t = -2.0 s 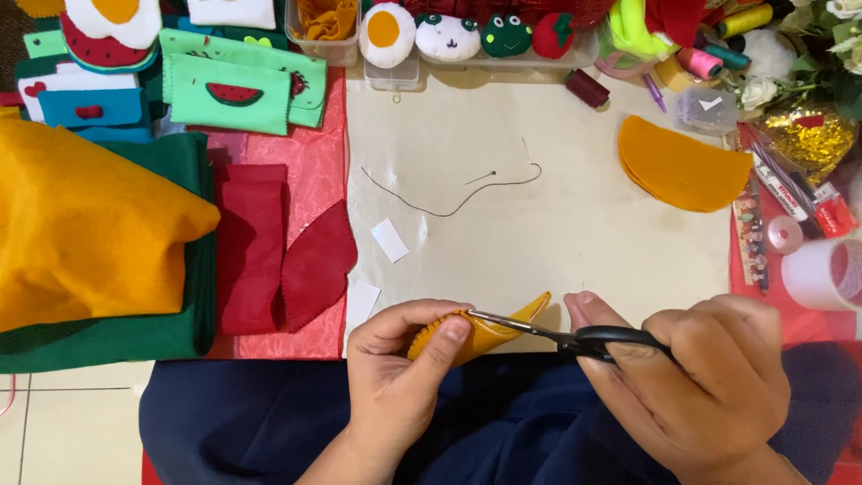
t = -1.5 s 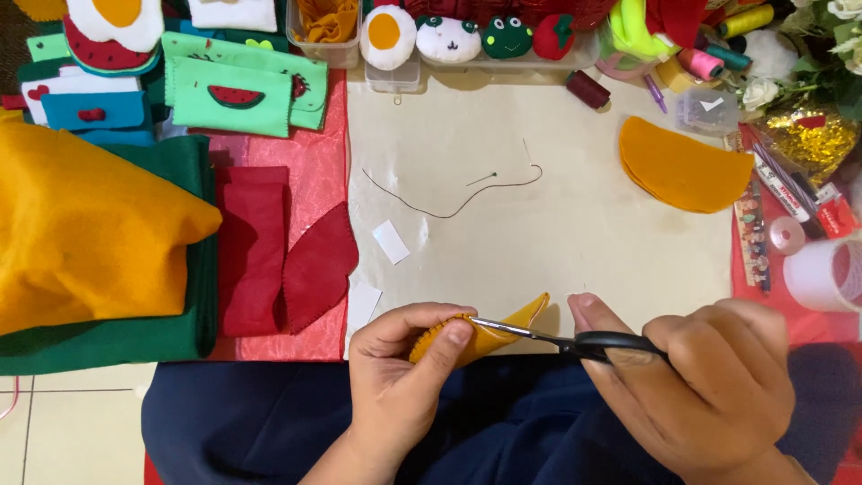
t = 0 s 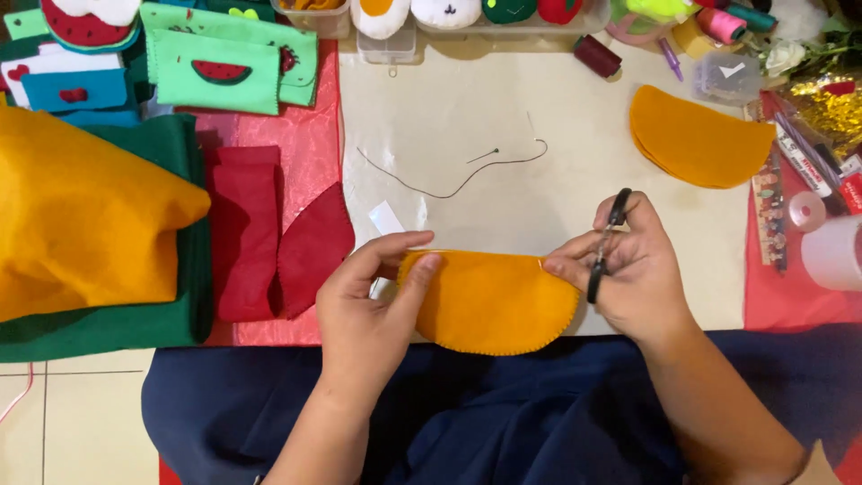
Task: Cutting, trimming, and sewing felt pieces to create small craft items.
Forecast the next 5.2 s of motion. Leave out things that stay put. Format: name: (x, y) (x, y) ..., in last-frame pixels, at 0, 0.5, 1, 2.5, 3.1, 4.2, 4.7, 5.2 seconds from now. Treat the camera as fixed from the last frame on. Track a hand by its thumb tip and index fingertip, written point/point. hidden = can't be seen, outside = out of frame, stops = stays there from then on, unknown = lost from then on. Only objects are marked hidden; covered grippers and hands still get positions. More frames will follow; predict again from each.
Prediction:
stitched yellow felt pouch: (490, 300) (488, 282) (495, 283) (495, 283) (492, 298) (497, 303) (488, 306) (488, 306)
black-handled scissors: (603, 248) (551, 312) (626, 241) (622, 228) stops
left hand: (434, 261)/(426, 231) (490, 302)/(469, 232) (531, 323)/(507, 245) (541, 345)/(495, 243) (452, 314)/(432, 268) (459, 334)/(471, 270) (416, 255)/(401, 207) (293, 11)/(300, 2)
right hand: (550, 264)/(600, 230) (523, 327)/(553, 267) (614, 287)/(658, 211) (591, 230)/(643, 146) (517, 325)/(537, 264) (529, 391)/(535, 357) (517, 348)/(525, 281) (530, 351)/(539, 292)

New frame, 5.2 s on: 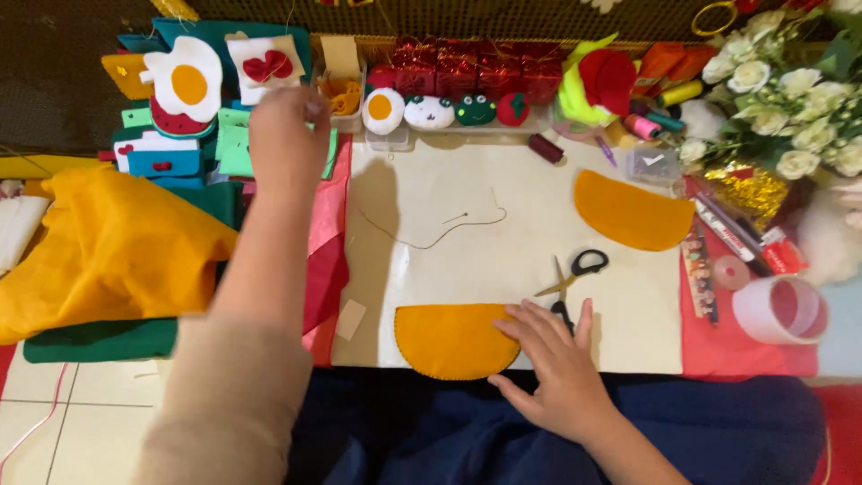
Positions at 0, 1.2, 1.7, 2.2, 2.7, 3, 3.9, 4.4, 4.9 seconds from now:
stitched yellow felt pouch: (457, 339) (472, 343) (506, 313) (499, 312) (496, 311) (525, 287) (513, 323) (514, 317) (526, 306)
small white paper scrap: (350, 319) hidden (366, 313) (351, 206) (336, 97) stops
left hand: (322, 120)/(328, 115) (439, 349)/(437, 283) (364, 318)/(358, 313) (322, 90)/(318, 93) (399, 228)/(389, 199) (459, 306)/(438, 231) (462, 310)/(466, 302) (470, 324)/(472, 314) (472, 333)/(496, 336)
right hand: (490, 379)/(496, 326) (494, 370)/(510, 292) (542, 318)/(547, 286) (539, 318)/(545, 287) (544, 317)/(561, 302) (567, 300)/(588, 294) (545, 325)/(549, 316) (555, 333)/(559, 315) (539, 338)/(551, 277)

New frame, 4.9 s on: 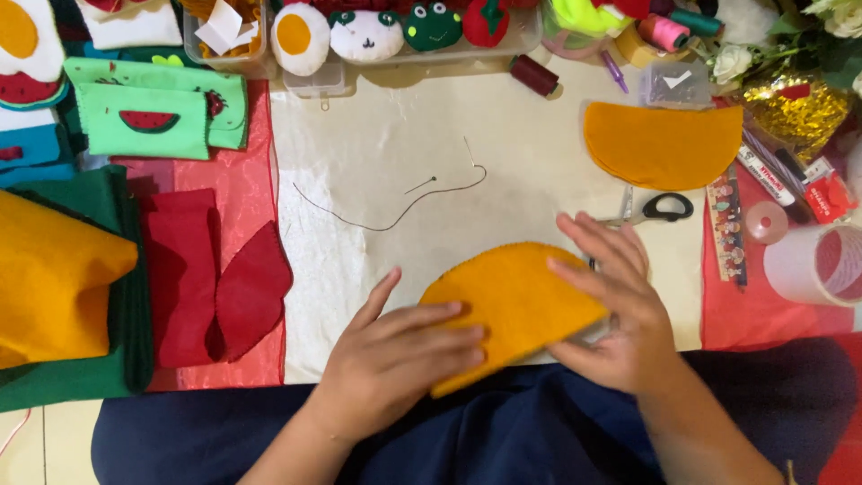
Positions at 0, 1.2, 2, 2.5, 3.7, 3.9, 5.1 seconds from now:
stitched yellow felt pouch: (512, 307) (482, 303) (484, 317) (492, 335) (481, 335) (482, 336) (512, 345)
left hand: (444, 351)/(475, 351) (514, 385)/(460, 273) (437, 339)/(446, 329) (431, 324)/(432, 322) (450, 345)/(469, 341) (448, 340)/(471, 339) (473, 379)/(482, 375)
right hand: (530, 342)/(543, 268) (467, 352)/(471, 266) (519, 349)/(523, 333) (534, 335)/(536, 327) (513, 350)/(514, 340) (514, 345)/(517, 354) (562, 311)/(568, 323)

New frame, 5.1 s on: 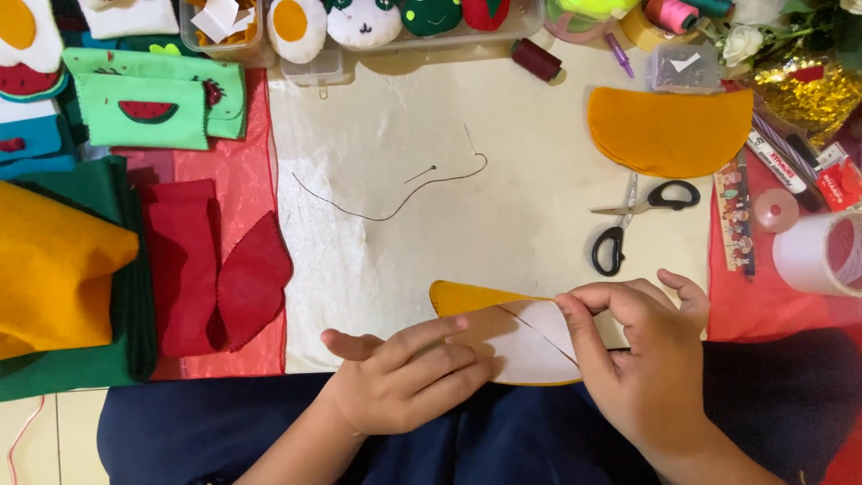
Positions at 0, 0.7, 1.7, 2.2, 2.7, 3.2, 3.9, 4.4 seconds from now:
stitched yellow felt pouch: (512, 334) (512, 313) (430, 356) (426, 371) (403, 400) (548, 285) (520, 282) (401, 377)
left hand: (471, 369)/(481, 365) (477, 381)/(481, 343) (351, 294)/(423, 291) (344, 300)/(408, 293) (309, 291)/(404, 284) (295, 270)/(393, 253) (351, 311)/(415, 255) (317, 302)/(419, 287)
right hand: (563, 300)/(568, 313) (494, 381)/(509, 316) (432, 406)/(395, 355) (412, 412)/(387, 371) (455, 432)/(451, 406) (551, 225)/(531, 218) (529, 249)/(514, 223) outside/(352, 431)

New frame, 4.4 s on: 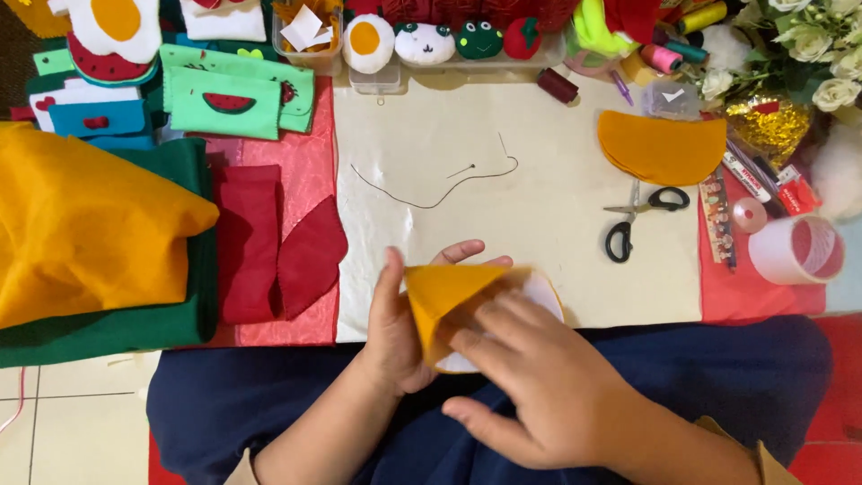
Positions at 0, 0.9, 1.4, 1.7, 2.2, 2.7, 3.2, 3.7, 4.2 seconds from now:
stitched yellow felt pouch: (474, 310) (463, 330) (473, 272) (445, 303) (446, 304) (454, 295) (453, 292) (451, 323) (425, 304)
metal tweezers: hidden hidden hidden hidden hidden hidden hidden (783, 127) (441, 293)
left hand: (397, 251)/(477, 248) (389, 249)/(471, 248) (389, 240)/(486, 241) (373, 249)/(475, 245) (361, 246)/(452, 247) (373, 238)/(453, 245) (375, 234)/(456, 243) (341, 254)/(434, 248) (322, 272)/(403, 242)
right hand: (446, 403)/(439, 347) (461, 411)/(473, 386) (503, 308)/(505, 289) (462, 362)/(458, 324) (724, 193)/(744, 163) (809, 196)/(789, 177) (764, 186)/(757, 181) (777, 169)/(774, 169) (474, 300)/(463, 285)

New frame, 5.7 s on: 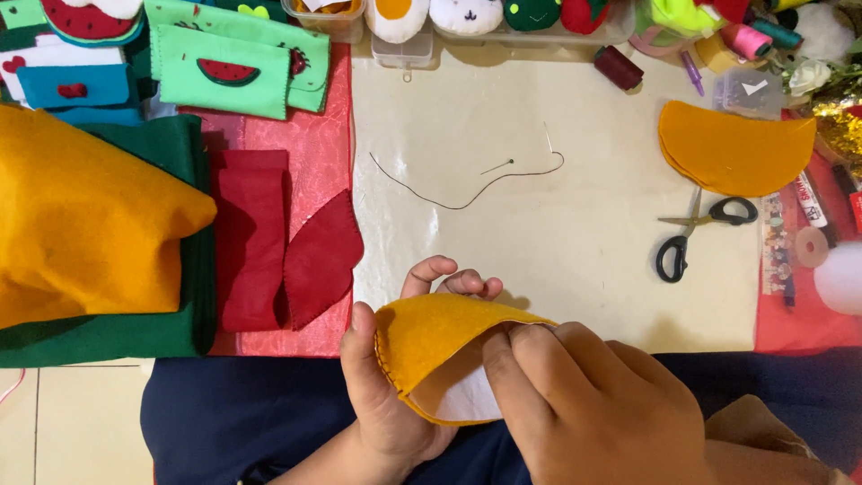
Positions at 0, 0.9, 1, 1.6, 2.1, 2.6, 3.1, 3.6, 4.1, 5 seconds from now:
stitched yellow felt pouch: (455, 353) (468, 353) (465, 349) (473, 350) (477, 352) (509, 258) (507, 253) (513, 251) (505, 267) (520, 278)
metal tweezers: hidden hidden hidden hidden hidden (680, 245) (618, 247) (766, 196) (783, 193) (783, 193)
left hand: (356, 308)/(444, 274) (402, 332)/(445, 303) (409, 316)/(442, 300) (412, 325)/(456, 302) (424, 313)/(458, 300) (451, 269)/(464, 271) (449, 248)/(469, 233) (436, 257)/(460, 244) (465, 304)/(427, 224) (504, 355)/(500, 284)
right hand: (515, 329)/(504, 338) (546, 342)/(536, 347) (548, 345)/(536, 340) (538, 345)/(523, 346) (543, 345)/(528, 346) (611, 294)/(632, 224) (575, 274)/(574, 251) (743, 208)/(793, 174) (560, 308)/(537, 245) (547, 295)/(551, 270)

